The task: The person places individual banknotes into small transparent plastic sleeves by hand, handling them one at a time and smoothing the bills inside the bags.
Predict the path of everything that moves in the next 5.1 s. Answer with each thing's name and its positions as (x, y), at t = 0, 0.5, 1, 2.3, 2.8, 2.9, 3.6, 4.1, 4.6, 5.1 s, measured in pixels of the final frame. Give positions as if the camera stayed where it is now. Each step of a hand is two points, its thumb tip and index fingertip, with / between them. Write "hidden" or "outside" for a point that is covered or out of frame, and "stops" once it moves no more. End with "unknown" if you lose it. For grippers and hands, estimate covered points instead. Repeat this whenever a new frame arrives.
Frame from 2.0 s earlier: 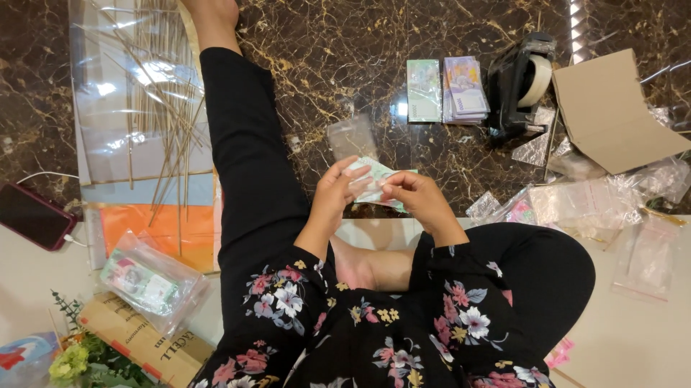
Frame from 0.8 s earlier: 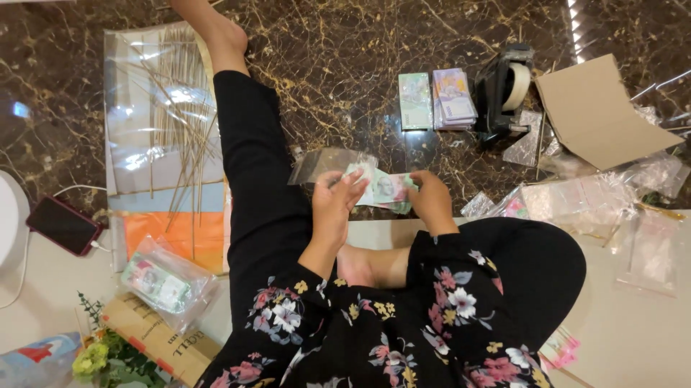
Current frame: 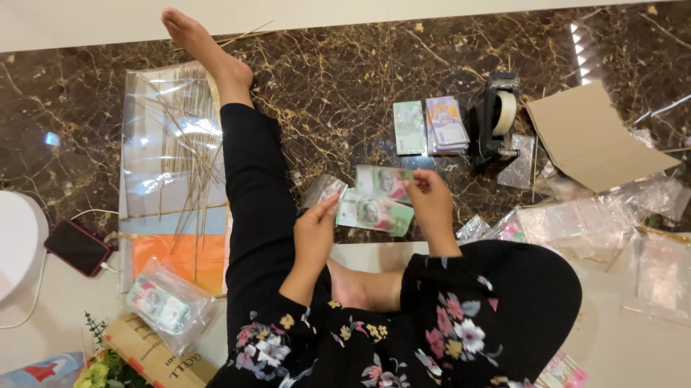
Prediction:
green 20000 banknote: (387, 184) (354, 185) (374, 196) (395, 215) (390, 210) (392, 209) (397, 189) (442, 158) (406, 184) (401, 191)
small clear plastic sleeve: (327, 196) (334, 180) (362, 185) (362, 193) (359, 188) (357, 186) (353, 206) (356, 189) (345, 177) (337, 177)
left hand: (335, 212)/(338, 197) (353, 195)/(347, 188) (347, 195)/(357, 188) (353, 195)/(369, 190) (344, 190)/(362, 185) (336, 190)/(354, 185) (361, 204)/(367, 216) (348, 198)/(347, 188) (343, 191)/(332, 166) (336, 189)/(315, 163)
right hand: (403, 183)/(410, 176) (376, 210)/(385, 188) (400, 205)/(407, 199) (427, 205)/(428, 192) (418, 215)/(423, 199) (424, 210)/(429, 201) (441, 185)/(438, 195) (456, 185)/(466, 180) (424, 205)/(433, 194) (418, 213)/(426, 203)

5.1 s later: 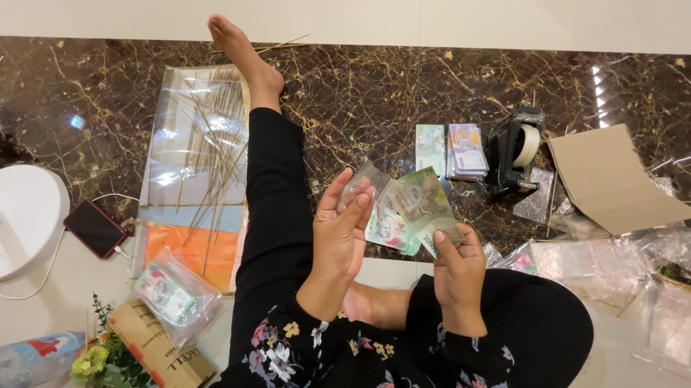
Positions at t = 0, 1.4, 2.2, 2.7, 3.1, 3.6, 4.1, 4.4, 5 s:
green 20000 banknote: (425, 209) (400, 219) (405, 220) (406, 223) (406, 221) (399, 216) stops
small clear plastic sleeve: (367, 188) (370, 183) (372, 195) (379, 196) (385, 195) (379, 192) (381, 183) (379, 194) (385, 195)
left hand: (365, 199)/(347, 172) (369, 203)/(340, 171) (379, 207)/(343, 163) (390, 211)/(355, 164) (395, 215)/(364, 169) (393, 216)/(323, 169) (385, 212)/(364, 183) (384, 211)/(372, 190) (397, 221)/(394, 213)
right hand: (440, 232)/(449, 224) (411, 238)/(420, 229) (427, 242)/(434, 232) (421, 240)/(430, 226) (420, 238)/(427, 223) (423, 241)/(429, 228) (424, 236)/(431, 224) (423, 236)/(430, 224) (417, 232)/(425, 215)

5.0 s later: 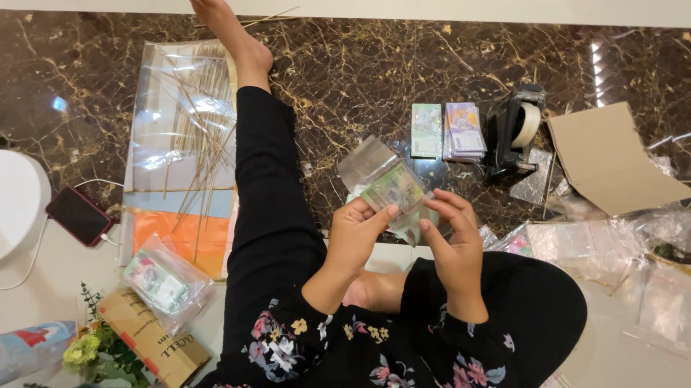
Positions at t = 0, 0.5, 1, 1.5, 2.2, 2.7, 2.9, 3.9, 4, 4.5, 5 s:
green 20000 banknote: (402, 203) (408, 216) (408, 225) (409, 217) (410, 226) (394, 214) (399, 215) (403, 222) (404, 225) (413, 229) (412, 232)
small clear plastic sleeve: (383, 181) (394, 191) (396, 193) (401, 195) (406, 211) (389, 202) (379, 188) (390, 197) (394, 199) (407, 209) (403, 209)
left hand: (396, 208)/(392, 199) (404, 216)/(402, 214) (394, 216)/(397, 204) (383, 211)/(390, 215) (397, 213)/(412, 212) (375, 207)/(389, 204) (380, 206)/(383, 197) (394, 222)/(394, 215) (396, 226)/(396, 216) (408, 242)/(403, 208) (394, 218)/(398, 202)
right hand: (417, 219)/(425, 201) (411, 223)/(415, 213) (404, 226)/(408, 221) (398, 234)/(402, 228) (401, 237)/(403, 229) (418, 227)/(411, 217) (440, 211)/(436, 196) (420, 217)/(424, 207) (417, 220)/(421, 206) (417, 226)/(420, 224) (411, 225)/(415, 228)

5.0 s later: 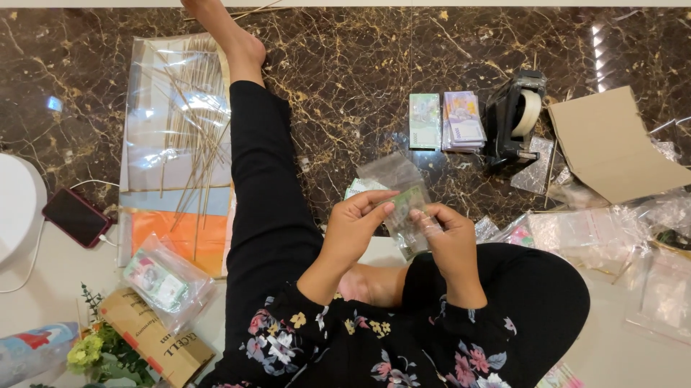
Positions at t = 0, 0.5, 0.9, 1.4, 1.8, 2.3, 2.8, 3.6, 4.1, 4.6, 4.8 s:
green 20000 banknote: (408, 221) (410, 226) (412, 225) (412, 223) (411, 219) (411, 217) (411, 216) (402, 203) stops
small clear plastic sleeve: (399, 198) (402, 201) (400, 198) (400, 190) (399, 189) (398, 186) (400, 184) (392, 179) (389, 174) stops
right hand: (408, 214)/(411, 218) (406, 211)/(410, 216) (407, 213)/(413, 219) (408, 211)/(414, 221) (408, 213)/(414, 220) (408, 213)/(415, 218) (410, 213)/(417, 223) (407, 210)/(422, 202) (415, 207)/(430, 212) stops

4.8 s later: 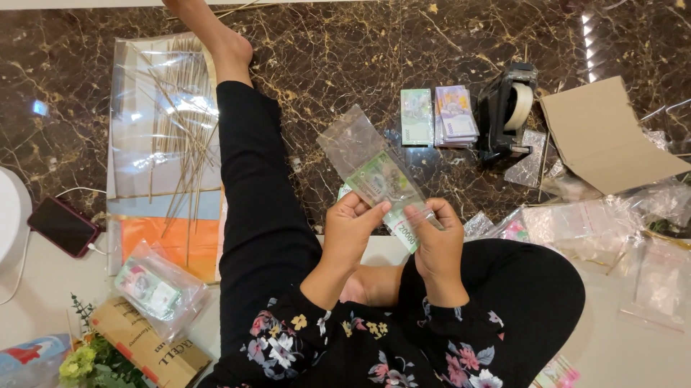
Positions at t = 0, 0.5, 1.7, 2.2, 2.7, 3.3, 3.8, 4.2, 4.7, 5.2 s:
green 20000 banknote: (392, 200) (395, 204) (388, 200) (383, 195) (379, 194) stops
small clear plastic sleeve: (377, 171) (381, 179) (383, 195) stops
left hand: (390, 206)/(382, 190) (395, 210)/(387, 196) (361, 192)/(359, 186) (367, 197)/(365, 192) (370, 196)/(369, 193) (371, 200)/(370, 195) (373, 200)/(371, 197) (373, 200)/(372, 197) (371, 200)/(370, 195) (367, 193)/(369, 188)
right hand: (403, 203)/(419, 209) (404, 207)/(413, 202) (405, 212)/(416, 212) (405, 213)/(419, 213) (405, 214)/(416, 206) (396, 217)/(408, 212) (396, 217)/(408, 210) (395, 218)/(409, 216) (399, 215)/(411, 213) (402, 215)/(412, 212)

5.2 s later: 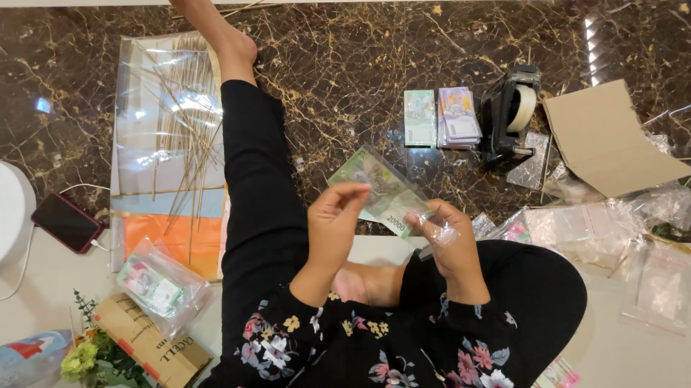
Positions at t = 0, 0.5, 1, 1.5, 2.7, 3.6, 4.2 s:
green 20000 banknote: (378, 192) (384, 195) (374, 188) (375, 185) (418, 196) (407, 206) (427, 185)
small clear plastic sleeve: (390, 196) (395, 199) (383, 189) (383, 185) (418, 196) (407, 204) (427, 185)
left hand: (370, 194)/(373, 188) (387, 205)/(388, 188) (390, 214)/(387, 184) (397, 214)/(382, 175) (396, 213)/(408, 197) (400, 228)/(409, 189) (396, 220)/(388, 170)
right hand: (405, 216)/(415, 212) (400, 214)/(409, 214) (420, 206)/(423, 208) (437, 203)/(425, 195) (405, 205)/(411, 199) (411, 202)/(416, 203) (455, 189)/(429, 186)

